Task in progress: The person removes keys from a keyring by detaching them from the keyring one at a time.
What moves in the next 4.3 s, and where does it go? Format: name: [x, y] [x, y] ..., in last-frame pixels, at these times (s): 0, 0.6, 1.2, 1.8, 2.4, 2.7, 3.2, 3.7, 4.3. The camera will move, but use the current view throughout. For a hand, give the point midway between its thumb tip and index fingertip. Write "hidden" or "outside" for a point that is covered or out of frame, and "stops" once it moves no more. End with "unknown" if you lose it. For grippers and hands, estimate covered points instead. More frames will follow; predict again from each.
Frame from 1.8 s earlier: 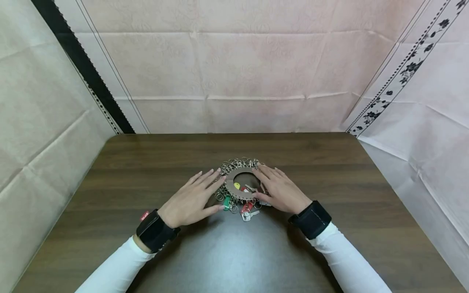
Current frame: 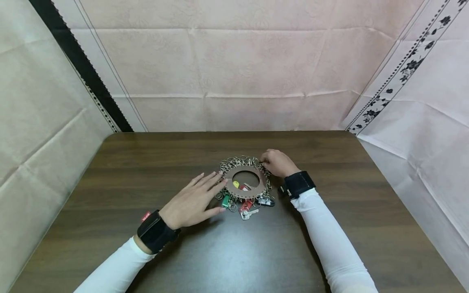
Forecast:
metal key organizer ring with tagged keys: [245, 181] [245, 181] [245, 181] [245, 180] [247, 178] [249, 177] [255, 176] [257, 183] [247, 189]
right hand: [260, 163] [261, 163] [260, 161] [259, 153] [258, 148] [257, 148] [263, 147] [265, 150] [256, 156]

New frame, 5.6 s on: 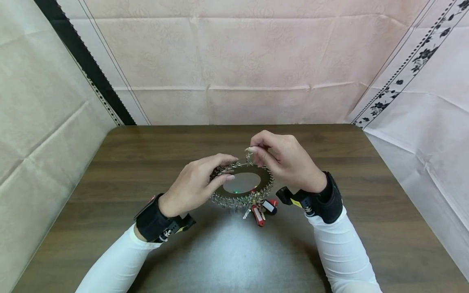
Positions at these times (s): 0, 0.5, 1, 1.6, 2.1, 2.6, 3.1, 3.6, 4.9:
metal key organizer ring with tagged keys: [243, 184] [240, 187] [235, 187] [232, 185] [224, 174] [217, 167] [211, 161] [209, 157] [231, 163]
left hand: [234, 169] [236, 174] [232, 174] [226, 168] [212, 156] [200, 147] [191, 141] [186, 136] [207, 149]
right hand: [251, 152] [244, 156] [244, 156] [249, 151] [255, 153] [249, 181] [248, 177] [258, 159] [276, 139]

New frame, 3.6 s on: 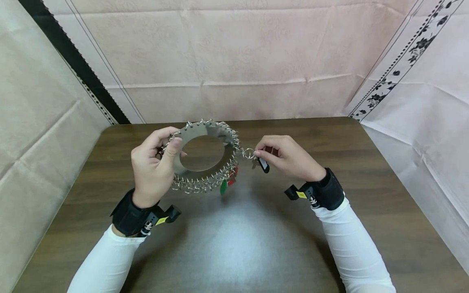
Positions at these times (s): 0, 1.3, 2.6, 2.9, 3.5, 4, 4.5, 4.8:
metal key organizer ring with tagged keys: [204, 155] [227, 161] [245, 173] [252, 179] [231, 194] [232, 199] [230, 199] [228, 199]
left hand: [179, 134] [202, 147] [220, 178] [221, 173] [226, 166] [226, 173] [223, 172] [221, 171]
right hand: [254, 156] [271, 135] [260, 136] [253, 142] [232, 160] [228, 165] stops

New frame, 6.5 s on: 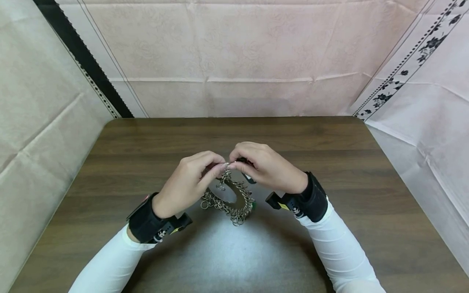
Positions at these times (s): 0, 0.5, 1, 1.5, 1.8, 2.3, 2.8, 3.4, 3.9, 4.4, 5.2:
left hand: [224, 168] [219, 160] [219, 160] [218, 162] [217, 161] [217, 160] [222, 167] [221, 161] [219, 161] [212, 160] [214, 161]

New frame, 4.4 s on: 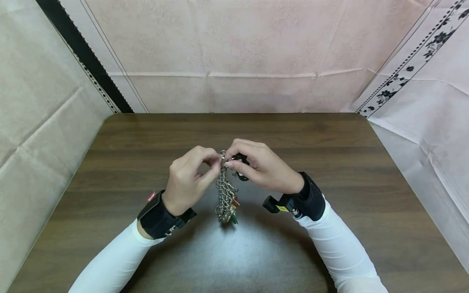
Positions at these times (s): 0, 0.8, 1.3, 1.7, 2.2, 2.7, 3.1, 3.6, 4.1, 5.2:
left hand: [214, 157] [215, 158] [219, 164] [226, 166] [219, 161] [217, 161] [220, 161] [224, 162] [222, 162] [222, 166]
right hand: [224, 165] [231, 162] [229, 163] [229, 160] [232, 150] [224, 166] [229, 163] [231, 160] [232, 156] [227, 168]

